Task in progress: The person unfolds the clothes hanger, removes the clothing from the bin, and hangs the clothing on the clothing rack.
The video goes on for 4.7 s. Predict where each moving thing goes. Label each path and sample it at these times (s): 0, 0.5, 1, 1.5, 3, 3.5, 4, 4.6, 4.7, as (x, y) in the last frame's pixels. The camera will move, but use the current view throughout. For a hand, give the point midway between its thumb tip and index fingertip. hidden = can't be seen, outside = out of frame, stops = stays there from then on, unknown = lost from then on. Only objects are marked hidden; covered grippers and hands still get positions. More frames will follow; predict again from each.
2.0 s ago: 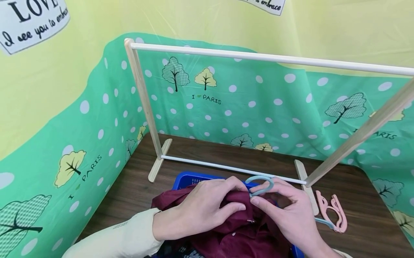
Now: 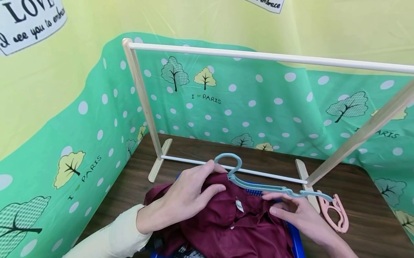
light blue plastic hanger: (231, 176) (229, 176) (223, 175) (221, 175) (220, 174) (218, 173) (214, 173) (214, 172) (217, 174)
left hand: (231, 182) (230, 182) (226, 182) (225, 182) (223, 180) (221, 180) (222, 179) stops
right hand: (275, 204) (281, 213) (304, 212) (306, 217) unknown

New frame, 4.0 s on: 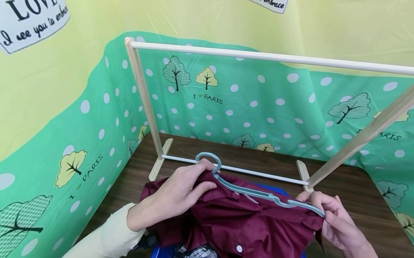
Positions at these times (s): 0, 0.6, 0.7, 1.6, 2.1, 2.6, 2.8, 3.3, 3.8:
maroon button-up shirt: (230, 224) (229, 222) (228, 223) (226, 223) (224, 225) (221, 224) stops
right hand: (328, 214) (318, 208) (317, 207) (320, 210) (322, 223) (316, 230) (304, 233) (289, 203) (291, 197)

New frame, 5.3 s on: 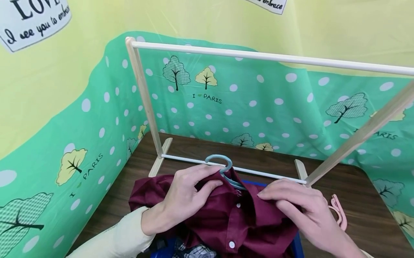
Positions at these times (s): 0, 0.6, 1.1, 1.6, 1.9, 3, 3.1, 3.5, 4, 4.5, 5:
light blue plastic hanger: (223, 173) (230, 178) (233, 176) (232, 171) (231, 171) (222, 166) (220, 165) (225, 170) (229, 169) (227, 167) (228, 153)
maroon button-up shirt: (223, 224) (225, 223) (226, 221) (227, 221) (226, 221) (224, 221) (224, 220) (224, 221) (224, 219) (224, 219) (224, 211)
left hand: (231, 177) (238, 181) (229, 180) (214, 178) (211, 180) (217, 179) (216, 178) (218, 182) (219, 180) (212, 179) (212, 164)
right hand: (271, 204) (256, 198) (264, 189) (273, 185) (275, 185) (279, 188) (279, 195) (270, 197) (272, 184) (275, 183) (277, 172)

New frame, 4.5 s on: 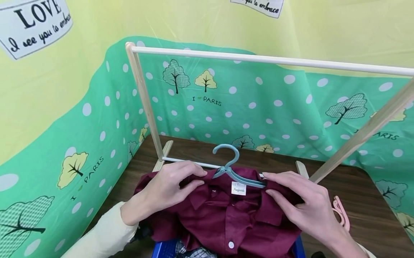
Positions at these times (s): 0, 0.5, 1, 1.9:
light blue plastic hanger: (226, 168) (227, 155) (239, 124) hidden
maroon button-up shirt: (223, 221) (223, 212) (229, 195) hidden
left hand: (211, 181) (211, 166) (222, 132) unknown
right hand: (274, 184) (276, 174) (293, 148) unknown

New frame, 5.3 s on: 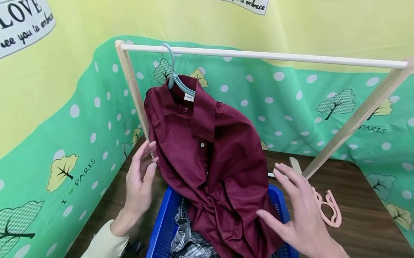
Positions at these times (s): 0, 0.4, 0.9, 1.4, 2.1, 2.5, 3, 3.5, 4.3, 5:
maroon button-up shirt: (211, 165) (211, 165) (211, 165) (209, 165) (208, 164) (208, 164) (208, 164) (209, 163) (215, 150) (216, 144)
left hand: (156, 153) (156, 174) (167, 190) (181, 197) (185, 201) (180, 200) (181, 201) (182, 202) stops
right hand: (275, 192) (274, 212) (265, 227) (254, 231) (238, 234) (240, 227) (247, 213) (266, 187) (287, 116) (293, 108)

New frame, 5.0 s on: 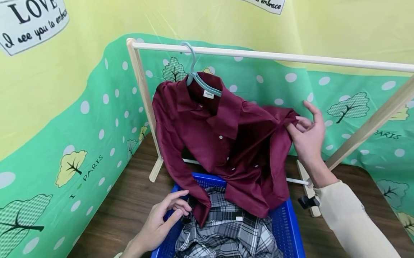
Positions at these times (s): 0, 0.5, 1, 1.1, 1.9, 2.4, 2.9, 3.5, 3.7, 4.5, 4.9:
left hand: (191, 204) (191, 204) (191, 204) (191, 204) (207, 198) (201, 179) (186, 159) (179, 170) (177, 173) (178, 178) (180, 182)
right hand: (305, 111) (306, 131) (309, 147) (308, 152) (288, 186) (288, 184) (307, 160) (312, 173) (318, 180) (314, 179) (320, 173)

